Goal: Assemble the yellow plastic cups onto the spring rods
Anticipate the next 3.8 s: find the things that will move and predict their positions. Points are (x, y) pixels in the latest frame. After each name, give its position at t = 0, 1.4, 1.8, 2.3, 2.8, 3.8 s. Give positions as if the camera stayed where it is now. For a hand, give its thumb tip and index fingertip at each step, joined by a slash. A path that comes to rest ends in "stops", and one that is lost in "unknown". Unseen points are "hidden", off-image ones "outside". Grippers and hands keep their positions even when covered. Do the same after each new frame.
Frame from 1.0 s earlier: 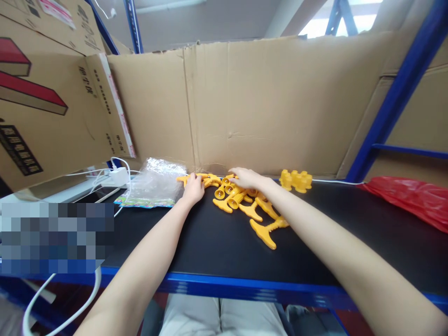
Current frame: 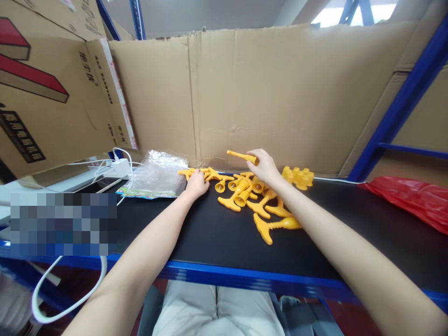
yellow T-handle spring rod: (239, 155) (226, 173) (226, 174) (219, 170) (208, 170) (205, 168)
yellow plastic cup: (254, 161) (247, 171) (247, 174) (261, 164) (332, 168) (313, 180)
left hand: (207, 181)/(206, 179) (227, 176)/(227, 171) (227, 178)/(229, 173) (215, 175)/(215, 170) (207, 173)/(210, 168) (204, 174)/(209, 170)
right hand: (249, 161)/(245, 154) (246, 171)/(243, 168) (247, 175)/(245, 172) (258, 166)/(260, 163) (326, 166)/(331, 165) (310, 180)/(315, 184)

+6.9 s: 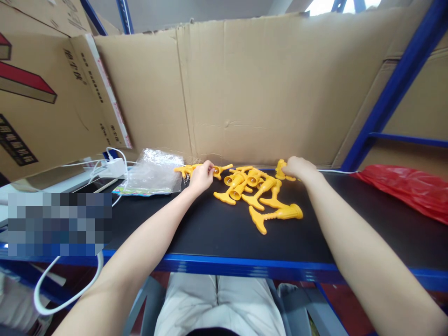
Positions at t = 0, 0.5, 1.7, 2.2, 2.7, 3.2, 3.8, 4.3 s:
yellow T-handle spring rod: (225, 168) (232, 147) (220, 162) (217, 159) (220, 166) (221, 169) stops
yellow plastic cup: (216, 173) (231, 162) (236, 166) (239, 165) (239, 167) (240, 168) stops
left hand: (213, 169)/(214, 169) (227, 167)/(227, 168) (220, 165)/(224, 161) (215, 165)/(219, 154) (221, 171)/(222, 161) (222, 173)/(222, 164) stops
right hand: (282, 170)/(286, 168) (238, 153)/(233, 165) (233, 163)/(231, 166) (237, 168)/(233, 161) (237, 169)/(235, 163) (237, 171)/(237, 165) (240, 171)/(239, 165) (242, 170)/(240, 165)

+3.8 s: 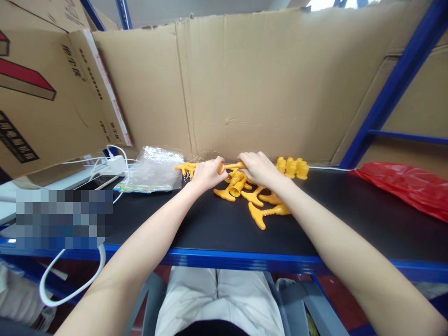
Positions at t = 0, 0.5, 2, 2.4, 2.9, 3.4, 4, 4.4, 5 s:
yellow T-handle spring rod: (222, 167) (223, 167) (198, 163) (201, 163) stops
yellow plastic cup: (242, 165) (243, 165) (289, 165) (284, 165) hidden hidden hidden hidden hidden
left hand: (223, 172)/(223, 163) (223, 172)/(222, 164) (199, 173)/(203, 163) (207, 172)/(206, 165) (209, 175)/(208, 165) (211, 174)/(211, 165) (221, 175)/(223, 174) (219, 171)/(221, 169) (216, 173)/(222, 168)
right hand: (240, 168)/(239, 163) (241, 168)/(240, 162) (284, 177)/(289, 170) (284, 167)/(286, 164) (242, 174)/(241, 167) (241, 182)/(237, 170) (245, 176)/(247, 171) (257, 170)/(268, 172) (257, 173)/(259, 173)

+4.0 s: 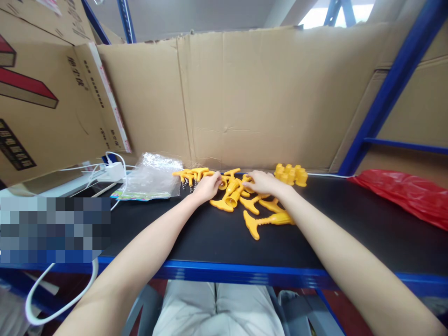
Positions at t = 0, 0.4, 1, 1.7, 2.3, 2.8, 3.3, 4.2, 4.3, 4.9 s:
yellow T-handle spring rod: (232, 173) (231, 176) (227, 175) (226, 160) (212, 166) (215, 172) (219, 177) stops
yellow plastic cup: (223, 184) (221, 180) (223, 179) (232, 173) (234, 173) (236, 174) (239, 178) (238, 178) (238, 177) (243, 171)
left hand: (220, 182)/(222, 181) (218, 178)/(220, 176) (214, 180)/(220, 175) (227, 173)/(226, 171) (216, 173)/(217, 166) (215, 177)/(217, 165) (219, 180)/(221, 169) (217, 181)/(219, 170) (218, 180)/(219, 170) (216, 181)/(215, 174)
right hand: (243, 183)/(245, 178) (256, 178)/(267, 179) (255, 180)/(258, 180) (233, 163)/(227, 174) (232, 170)/(231, 173) (237, 179)/(233, 172) (235, 182)/(235, 175) (235, 179)/(235, 177) (236, 178)/(236, 176) (248, 172)/(243, 169)

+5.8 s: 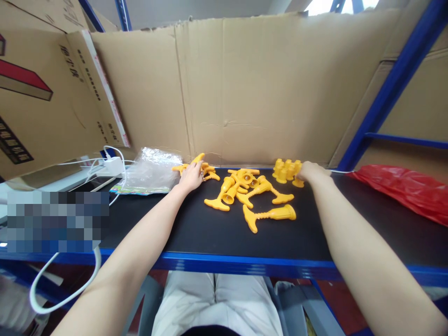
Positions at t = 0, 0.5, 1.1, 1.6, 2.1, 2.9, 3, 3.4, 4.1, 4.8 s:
yellow plastic cup: (299, 179) (296, 177) (291, 173) hidden hidden hidden hidden hidden hidden hidden
yellow T-handle spring rod: (217, 203) (217, 203) (217, 203) (217, 203) (217, 203) (210, 195) (210, 194) (210, 174) (211, 173) (215, 171)
yellow plastic cup: (227, 184) (227, 184) (227, 184) (227, 184) (227, 184) (228, 180) (227, 179) (223, 171) (226, 167) (235, 171)
yellow corkscrew with cup: (268, 215) (268, 215) (268, 215) (268, 215) (268, 215) (263, 206) (262, 204) (261, 204) (254, 197) (254, 197)
left hand: (202, 172)/(203, 161) (200, 174)/(204, 165) (203, 172)/(206, 165) (207, 173)/(206, 166) (211, 169)/(209, 167) (222, 188)/(216, 192) (222, 187)/(215, 192) (218, 176)/(213, 180) (219, 172)/(217, 174) (230, 174)/(229, 174)

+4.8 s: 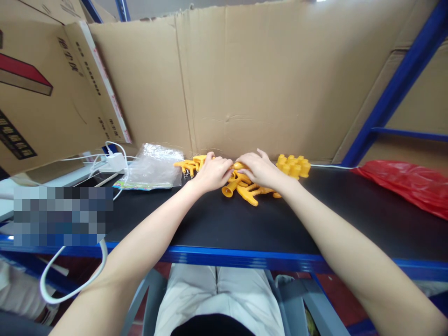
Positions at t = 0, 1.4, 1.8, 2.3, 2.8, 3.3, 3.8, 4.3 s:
yellow T-handle spring rod: (218, 167) (208, 156) (204, 155) (200, 156) (195, 160) (193, 161) (191, 160) hidden
yellow plastic cup: (238, 166) (306, 170) stops
yellow corkscrew with cup: (232, 186) (232, 186) (232, 186) (232, 186) (232, 186) (234, 187) (238, 170) (229, 161)
left hand: (232, 170)/(231, 170) (208, 159)/(211, 157) (206, 161)/(208, 157) (204, 169)/(204, 161) (203, 166)/(201, 163) (202, 166)/(199, 163) (200, 163)/(197, 161) (223, 164)/(224, 158)
right hand: (241, 169)/(236, 165) (299, 167)/(307, 162) (307, 174)/(308, 170) (311, 173)/(310, 169) (272, 153)/(272, 154) (226, 190)/(231, 191) (237, 174)/(235, 175) (241, 167)/(234, 159)

